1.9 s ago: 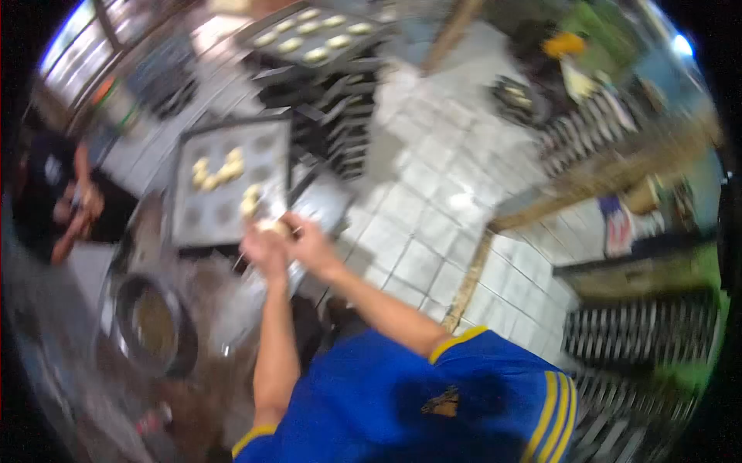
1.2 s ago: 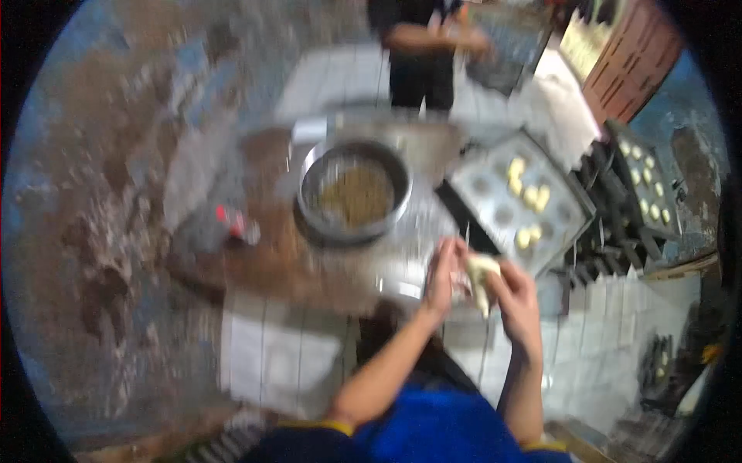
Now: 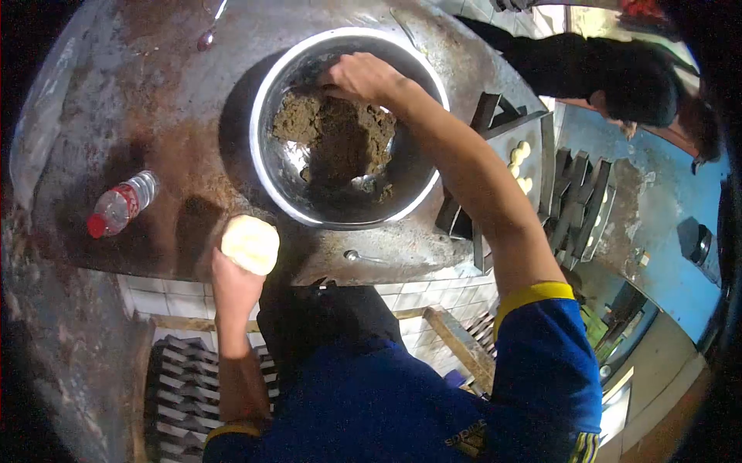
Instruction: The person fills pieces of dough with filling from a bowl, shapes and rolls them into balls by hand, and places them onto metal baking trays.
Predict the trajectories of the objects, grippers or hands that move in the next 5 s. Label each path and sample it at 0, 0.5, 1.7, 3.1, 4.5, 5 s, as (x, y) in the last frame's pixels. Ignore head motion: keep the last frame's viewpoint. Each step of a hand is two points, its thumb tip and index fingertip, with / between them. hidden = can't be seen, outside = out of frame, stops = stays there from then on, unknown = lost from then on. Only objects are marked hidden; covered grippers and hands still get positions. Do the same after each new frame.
pale dough ball: (249, 244) (249, 236) (422, 259) (345, 314) (379, 268) (509, 342)
left hand: (266, 248)/(243, 226) (269, 239)/(251, 227) (477, 319)/(478, 302) (390, 329)/(382, 323) (432, 331)/(429, 312) (528, 394)/(537, 376)
right hand: (328, 97)/(345, 78) (332, 77)/(330, 63) (479, 342)/(481, 310) (436, 266)/(435, 256) (459, 378)/(462, 378) (533, 388)/(542, 378)

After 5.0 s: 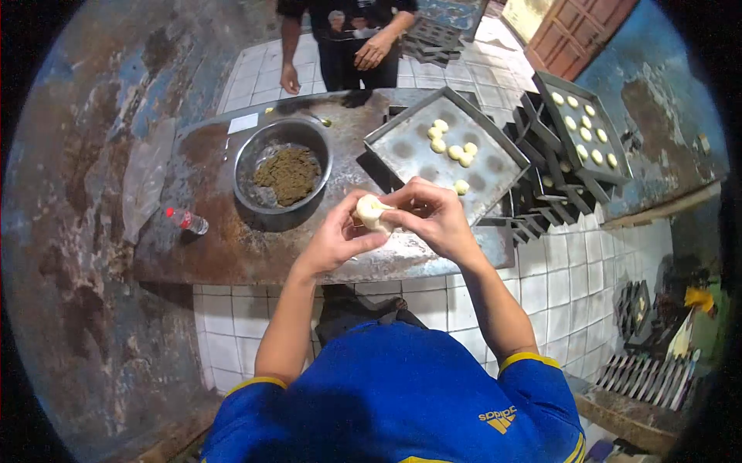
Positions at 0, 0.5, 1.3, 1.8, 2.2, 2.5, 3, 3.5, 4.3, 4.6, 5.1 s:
pale dough ball: (371, 212) (418, 213) (330, 192) (432, 187) (429, 179) stops
pale dough ball: (461, 186) (461, 186) (461, 186) (461, 186) (461, 186) (465, 193) (472, 205) (415, 153) (259, 196) (236, 221) (232, 240)
left hand: (387, 236)/(383, 205) (429, 207)/(444, 208) (336, 154)/(310, 92) (439, 174)/(432, 144) (387, 192)/(369, 162) (425, 202)/(420, 187) (459, 189)/(456, 190) (403, 127)/(413, 146) (261, 192)/(257, 181) (233, 213)/(228, 208) (228, 230)/(225, 227)
right hand: (385, 221)/(381, 198) (450, 223)/(450, 202) (314, 165)/(320, 143) (429, 156)/(432, 140) (422, 176)/(422, 157) (429, 161)/(425, 147) (478, 198)/(473, 195) (417, 141)/(418, 141) (228, 163)/(237, 160) (257, 176)/(251, 159) (265, 165)/(269, 165)

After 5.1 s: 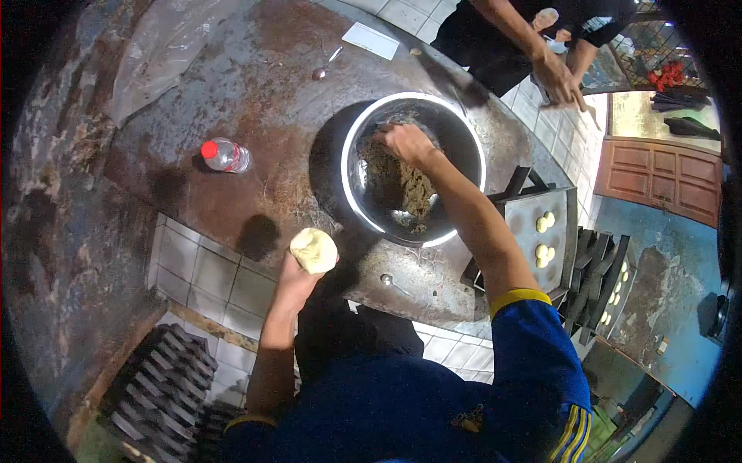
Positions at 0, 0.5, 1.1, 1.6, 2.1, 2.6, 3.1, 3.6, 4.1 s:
pale dough ball: (313, 250) (335, 222) (453, 262) (455, 280) (466, 288) (546, 304) (594, 344) (584, 338) (567, 308)
left hand: (327, 255)/(317, 238) (360, 238)/(349, 222) (477, 299)/(477, 253) (471, 313)/(471, 270) (487, 324)/(491, 302) (575, 337)/(574, 306) (612, 373)/(624, 359) (592, 340)/(606, 332) (567, 321)/(582, 300)
right hand: (389, 141)/(393, 143) (399, 201)/(382, 155) (484, 294)/(475, 229) (473, 340)/(497, 292) (496, 360)/(549, 305) (575, 328)/(565, 304) (596, 354)/(603, 337) (585, 369)/(592, 355) (572, 317)/(575, 308)

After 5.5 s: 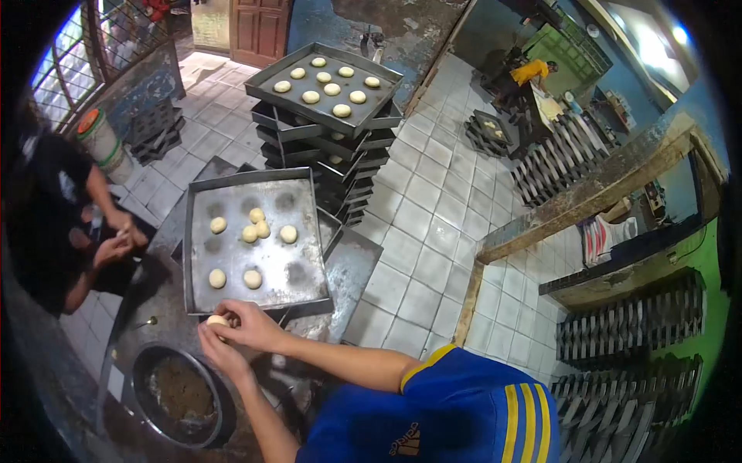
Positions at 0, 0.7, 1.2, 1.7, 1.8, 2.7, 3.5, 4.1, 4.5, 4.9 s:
pale dough ball: (218, 323) (176, 420) (221, 454) outside outside (179, 443) (174, 461) (151, 453) (148, 446) (190, 360)
left hand: (203, 326)/(215, 319) (146, 431)/(150, 419) (203, 458)/(194, 455) outside outside (174, 456)/(161, 450) outside (138, 460)/(130, 453) (155, 444)/(131, 432) (203, 346)/(174, 337)
right hand: (214, 327)/(217, 320) (145, 422)/(150, 422) outside/(178, 452) (176, 421)/(165, 418) (174, 421)/(165, 418) (169, 457)/(158, 441) outside outside/(147, 450) (168, 444)/(145, 424) (230, 362)/(207, 345)

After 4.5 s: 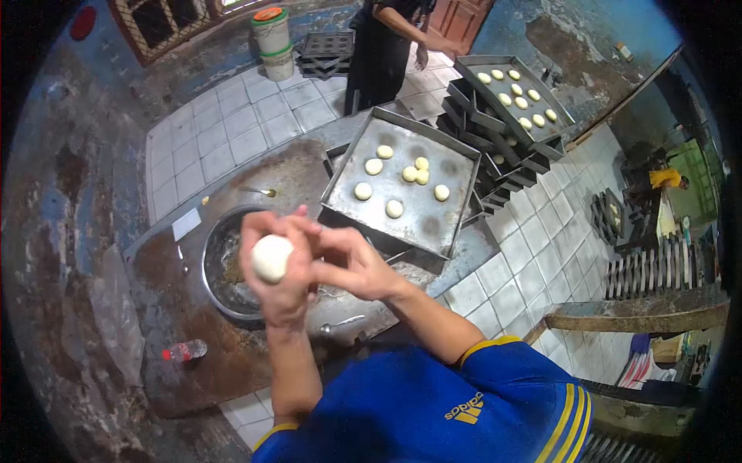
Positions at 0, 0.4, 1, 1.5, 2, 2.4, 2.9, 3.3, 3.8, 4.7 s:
pale dough ball: (272, 257) (351, 221) (428, 223) stops
pale dough ball: (421, 163) (421, 163) (421, 163) (421, 163) (438, 163) (409, 205) (290, 265) (256, 331) (242, 359) (236, 310)
left hand: (313, 250)/(288, 225) (380, 215)/(362, 191) (406, 228)/(384, 200) (369, 276)/(347, 265) (395, 252)/(381, 239) (394, 184)/(401, 191) (248, 264)/(262, 262) (256, 332)/(252, 326) (243, 356)/(239, 351) (244, 315)/(234, 300)
right hand: (303, 266)/(289, 235) (415, 234)/(398, 212) (429, 224)/(425, 211) (429, 188)/(423, 185) (441, 163)/(434, 161) (413, 202)/(409, 197) (269, 248)/(270, 257) (243, 301)/(244, 292) (257, 293)/(258, 285) (230, 329)/(196, 294)

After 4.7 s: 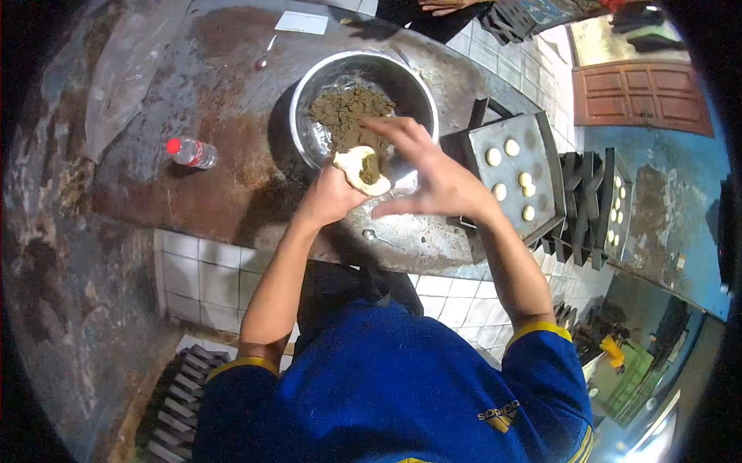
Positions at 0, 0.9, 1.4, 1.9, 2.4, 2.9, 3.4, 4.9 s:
pale dough ball: (363, 170) (543, 221) (603, 244) (600, 236) (576, 217) (563, 210) (552, 203) hidden
pale dough ball: (529, 190) (529, 190) (529, 190) (529, 190) (529, 190) (529, 190) (530, 188) (293, 219)
left hand: (385, 189)/(381, 160) (534, 211)/(532, 200) (612, 253)/(615, 237) (600, 243)/(604, 219) (564, 225)/(572, 195) (501, 208)/(500, 177) (516, 211)/(513, 187) (302, 225)/(289, 207)
right hand: (383, 202)/(372, 121) (546, 226)/(544, 204) (590, 239)/(595, 224) (591, 264)/(591, 249) (574, 222)/(575, 213) (544, 194)/(553, 188) (529, 194)/(532, 188) (332, 143)/(337, 140)

